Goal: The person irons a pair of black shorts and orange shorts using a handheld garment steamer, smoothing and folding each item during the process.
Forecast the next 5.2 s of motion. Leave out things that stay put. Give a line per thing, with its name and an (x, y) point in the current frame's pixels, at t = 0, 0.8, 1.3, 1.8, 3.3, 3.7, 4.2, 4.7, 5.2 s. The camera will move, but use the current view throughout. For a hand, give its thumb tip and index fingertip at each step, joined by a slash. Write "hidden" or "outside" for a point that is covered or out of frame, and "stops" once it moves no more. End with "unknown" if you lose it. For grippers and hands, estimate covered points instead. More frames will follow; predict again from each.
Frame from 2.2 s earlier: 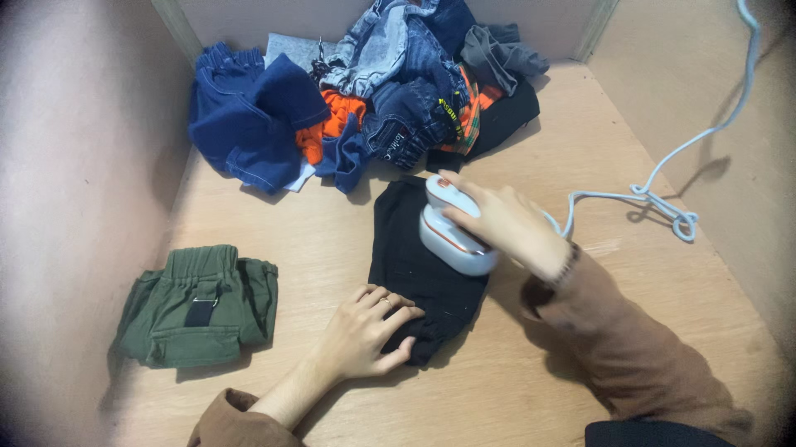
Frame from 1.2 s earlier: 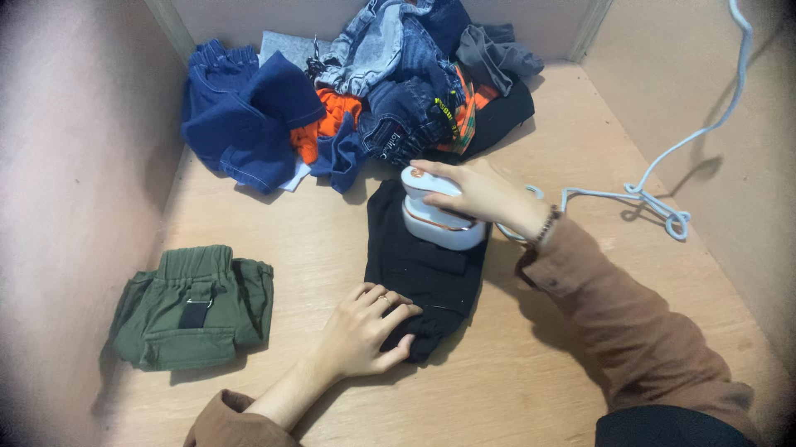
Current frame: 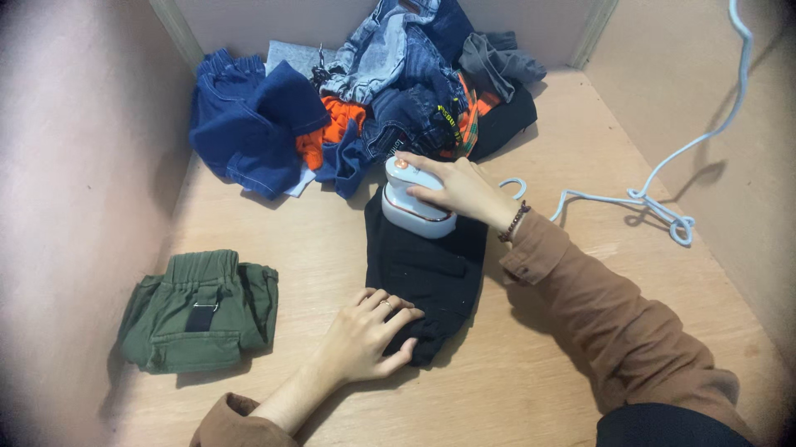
white handheld garment steamer: (417, 200) (439, 230) (434, 215) (421, 220) (478, 229) (460, 239) (460, 217) (451, 220) (434, 234)
left hand: (410, 340)/(412, 313) (396, 308)/(400, 293) (366, 210)/(352, 218) (367, 215)/(355, 219) (429, 288)/(427, 259) (432, 304)/(414, 276) (430, 309)/(412, 267) (430, 308)/(406, 276) (439, 315)/(405, 288)
right hand: (408, 191)/(398, 151) (433, 224)/(426, 184) (427, 212)/(423, 169) (412, 217)/(406, 173) (473, 216)/(471, 173) (456, 235)/(452, 182) (459, 220)/(457, 163) (447, 209)/(445, 167) (432, 225)/(426, 185)

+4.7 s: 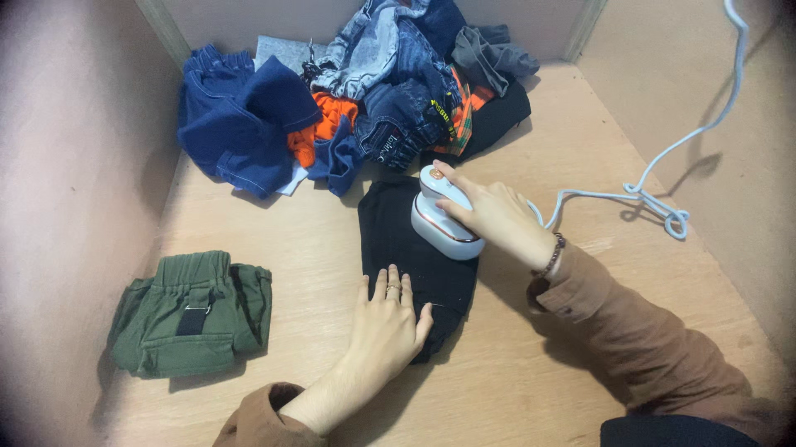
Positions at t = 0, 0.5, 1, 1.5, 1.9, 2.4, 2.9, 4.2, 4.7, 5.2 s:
white handheld garment steamer: (446, 216) (429, 231) (428, 247) (417, 246) (424, 254) (402, 235) (417, 227) (430, 245) (423, 233) (411, 227)
left hand: (426, 305)/(401, 273) (435, 312)/(400, 285) (444, 322)/(402, 287) (451, 334)/(404, 289) (377, 266)/(356, 235) (367, 271)/(353, 237) stops
right hand: (442, 204)/(439, 162) (427, 222)/(421, 180) (418, 241)/(403, 198) (413, 243)/(401, 200) (412, 245)/(404, 198) (392, 221)/(387, 176) (408, 216)/(402, 172) (425, 231)/(420, 191) (414, 219)/(408, 178) (402, 213)/(396, 168)

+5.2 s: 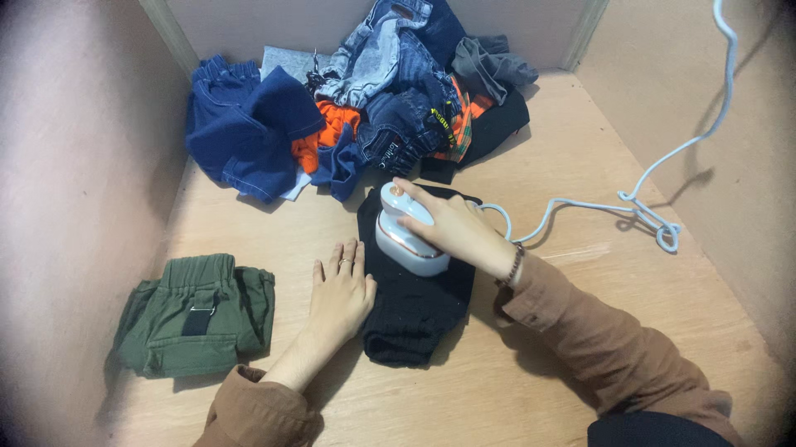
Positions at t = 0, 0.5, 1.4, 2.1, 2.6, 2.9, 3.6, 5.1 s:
white handheld garment steamer: (410, 232) (410, 222) (409, 249) (422, 246) (418, 216) (438, 257) (454, 244) (466, 243)
right hand: (401, 219)/(396, 175) (402, 212)/(398, 171) (400, 237)/(393, 193) (411, 237)/(407, 193) (408, 204)/(406, 163) (431, 245)/(426, 201) (448, 233)/(448, 191) (467, 230)/(467, 193)

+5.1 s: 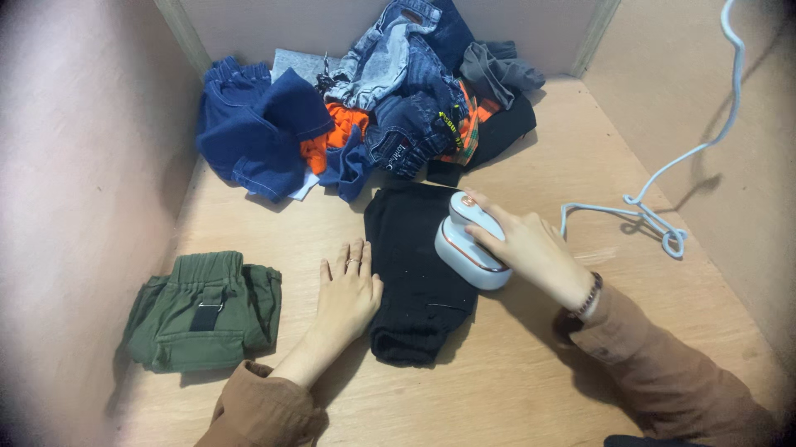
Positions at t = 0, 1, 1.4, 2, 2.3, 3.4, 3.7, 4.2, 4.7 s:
white handheld garment steamer: (473, 245) (435, 220) (449, 243) (432, 241) (412, 216) (437, 241) (420, 218) (420, 228) (430, 239)
right hand: (473, 232)/(474, 195) (427, 206)/(425, 168) (444, 231)/(440, 189) (426, 229)/(424, 188) (399, 203)/(398, 162) (432, 227)/(428, 187) (410, 205)/(408, 165) (412, 213)/(407, 175) (423, 225)/(419, 184)

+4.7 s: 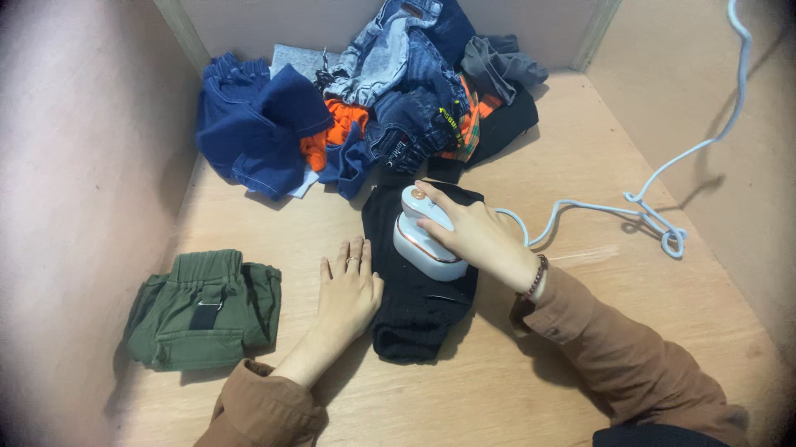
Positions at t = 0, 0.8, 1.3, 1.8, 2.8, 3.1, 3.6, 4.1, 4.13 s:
white handheld garment steamer: (429, 237) (419, 227) (427, 246) (410, 226) (420, 222) (412, 221) (417, 227) (424, 242) (423, 237)
right hand: (422, 224)/(418, 182) (410, 215)/(407, 175) (418, 232)/(415, 189) (396, 209)/(399, 170) (411, 210)/(410, 172) (397, 205)/(399, 162) (408, 215)/(406, 176) (416, 232)/(410, 190) (413, 226)/(407, 185)

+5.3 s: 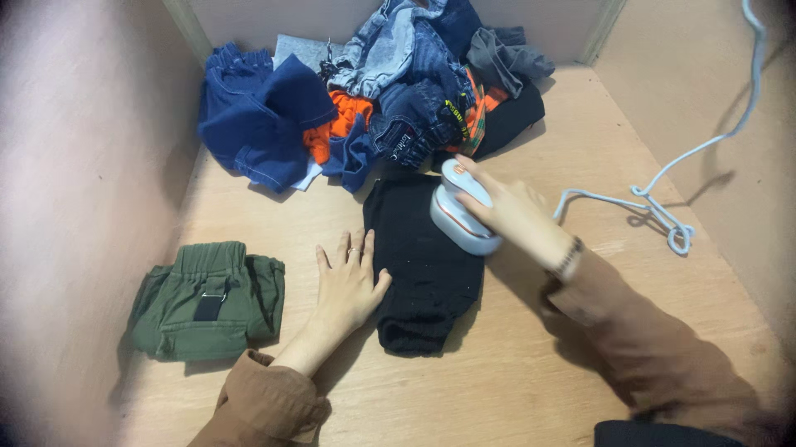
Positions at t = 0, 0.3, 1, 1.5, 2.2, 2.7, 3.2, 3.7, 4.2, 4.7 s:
white handheld garment steamer: (465, 210) (571, 236) (543, 182) (544, 190) (553, 182) stops
black shorts: (424, 263) (424, 263) (424, 263) (424, 263) (427, 245) (426, 219) (426, 213) (428, 214) (428, 210) (431, 207)
left hand: (384, 272)/(365, 231) (383, 272)/(365, 231) (384, 272)/(365, 230) (365, 279)/(377, 239) (385, 258)/(385, 245) (394, 203)/(385, 208) (396, 186)/(382, 198) (424, 166)/(400, 163) (428, 170)/(421, 160) (428, 184)/(419, 157)
right hand: (460, 199)/(459, 156) (557, 214)/(559, 184) (547, 162)/(559, 138) (533, 180)/(553, 140) (471, 257)/(462, 245) (449, 225)/(466, 208) (438, 205)/(451, 188) (442, 176)/(453, 179) (439, 179)/(447, 167) (441, 182)/(446, 159)

